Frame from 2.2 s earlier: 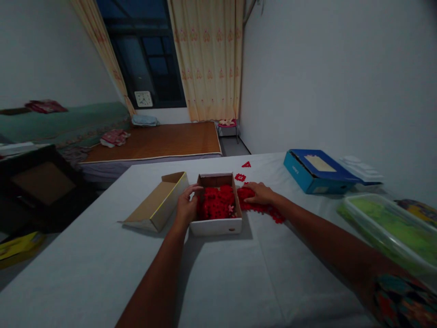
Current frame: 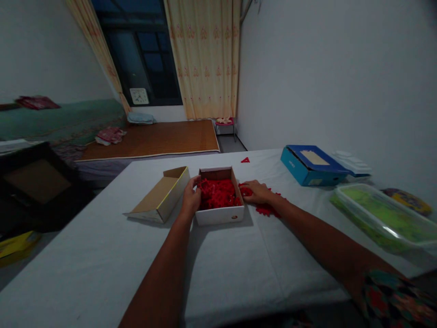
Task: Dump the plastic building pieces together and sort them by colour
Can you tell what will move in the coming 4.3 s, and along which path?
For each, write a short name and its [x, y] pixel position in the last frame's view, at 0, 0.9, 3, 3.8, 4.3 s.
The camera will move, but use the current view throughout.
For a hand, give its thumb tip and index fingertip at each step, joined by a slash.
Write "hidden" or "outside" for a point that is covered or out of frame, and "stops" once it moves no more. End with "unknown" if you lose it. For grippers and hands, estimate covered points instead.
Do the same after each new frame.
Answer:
bunch of red plastic gear pieces: [262, 200] [260, 201] [265, 206] [221, 179] hidden
right hand: [242, 200]/[239, 188] [243, 199]/[243, 184] [256, 210]/[258, 197] [222, 167]/[224, 169] [242, 163]/[241, 159]

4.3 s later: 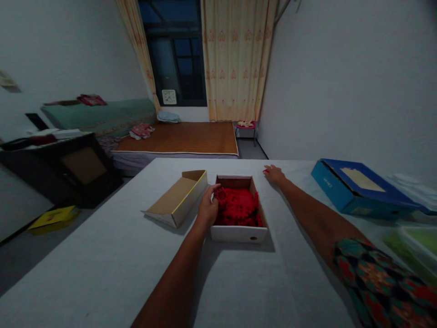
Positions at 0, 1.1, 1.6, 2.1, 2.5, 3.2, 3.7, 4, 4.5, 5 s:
white cardboard box: [238, 215] [243, 230] [243, 230] [243, 230] [243, 234] [283, 208] [323, 193] [325, 197] stops
yellow patterned box lid: [178, 199] [187, 190] [182, 159] [232, 191] [237, 195] [274, 181] [313, 172] stops
left hand: [215, 200]/[221, 186] [189, 197]/[189, 190] [172, 182]/[173, 174] unknown
right hand: [265, 172]/[264, 168] [240, 195]/[231, 193] [258, 193]/[250, 187] [255, 200]/[253, 187] [258, 200]/[255, 190] [304, 198]/[296, 188] [333, 202]/[344, 187] [296, 205]/[288, 194] [271, 222]/[263, 219] [271, 225]/[264, 222]

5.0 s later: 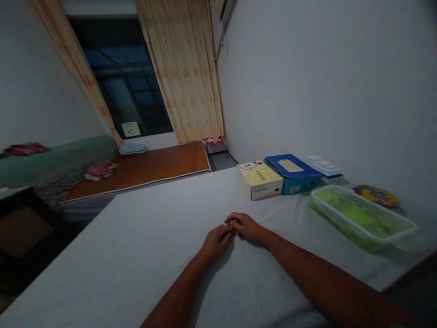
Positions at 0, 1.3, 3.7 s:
clear container of green pieces: [356, 217] [356, 217] [284, 220]
round yellow patterned tin: [376, 196] [376, 196] [313, 209]
left hand: [230, 236]/[237, 232] [232, 235]/[237, 232] [276, 212]/[262, 208]
right hand: [230, 224]/[226, 224] [234, 226]/[229, 225] [302, 203]/[301, 203]

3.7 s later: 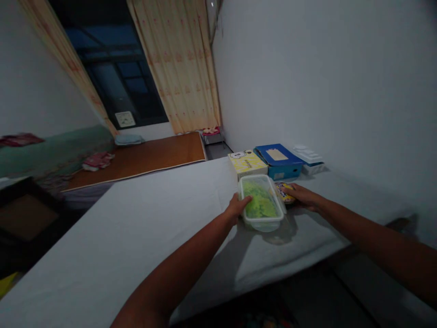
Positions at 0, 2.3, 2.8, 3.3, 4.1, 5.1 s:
white cardboard box: [251, 172] [251, 172] [248, 176] [240, 176] [117, 197] [95, 212]
yellow patterned box lid: [247, 162] [247, 162] [245, 162] [240, 162] [118, 178] [99, 194]
blue cardboard box: [279, 160] [275, 161] [277, 160] [271, 163] [162, 174] [136, 189]
clear container of green pieces: [260, 201] [100, 230] stops
round yellow patterned tin: [286, 192] [138, 243] stops
left hand: [254, 195]/[245, 193] [190, 183]/[185, 177] [239, 167]/[234, 167] [233, 166]/[231, 168] [100, 185]/[100, 186] [74, 200]/[65, 202]
right hand: [279, 188]/[280, 188] [287, 160]/[289, 156] [292, 162]/[292, 163] [279, 163]/[280, 166] [172, 173]/[174, 175] [157, 186]/[165, 184]

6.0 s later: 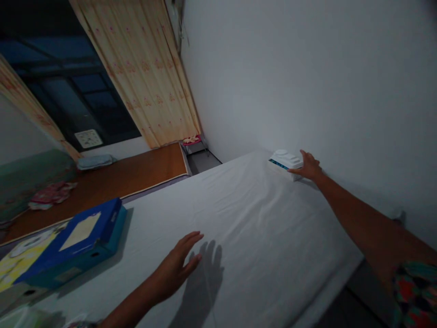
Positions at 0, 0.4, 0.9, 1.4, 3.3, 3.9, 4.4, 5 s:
round yellow patterned tin: [79, 323] [79, 323] [79, 323] [79, 323] [79, 323] outside outside outside
clear tub of blue pieces: [285, 170] [283, 169] [245, 193] [147, 250] [132, 293] [126, 301] [117, 312] [101, 326]
white moulded plastic lid: [287, 159] [285, 158] [245, 180] [141, 234] [115, 278] [108, 284] [100, 291] [88, 302]
left hand: [199, 255]/[204, 236] [199, 255]/[205, 242] [219, 235]/[221, 223] [137, 300]/[134, 278] outside outside outside outside
right hand: [287, 169]/[300, 151] [286, 172]/[293, 156] [252, 195]/[253, 175] [152, 255]/[154, 221] [135, 255]/[133, 256] [135, 266]/[128, 277] [123, 286]/[120, 290] [106, 310]/[110, 310]

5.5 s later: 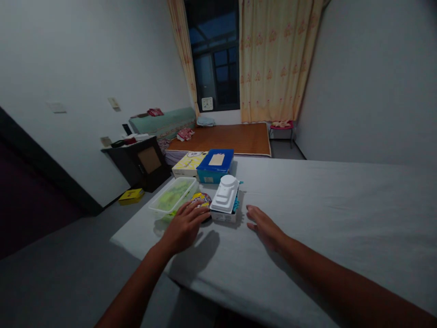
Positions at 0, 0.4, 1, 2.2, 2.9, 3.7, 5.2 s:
white moulded plastic lid: [226, 194] [226, 194] [226, 194] [226, 194] [226, 194] [229, 189] [275, 229]
left hand: [200, 223]/[215, 217] [304, 249]/[304, 247] [304, 246]/[306, 244] [307, 248]/[304, 245] [307, 246]/[305, 242] [232, 201]/[218, 183] [277, 252]/[269, 221]
right hand: [250, 207]/[245, 206] [291, 212]/[281, 217] [292, 212]/[282, 218] [292, 213]/[280, 217] [294, 214]/[281, 219] [288, 221]/[282, 224] [282, 243]/[271, 212]

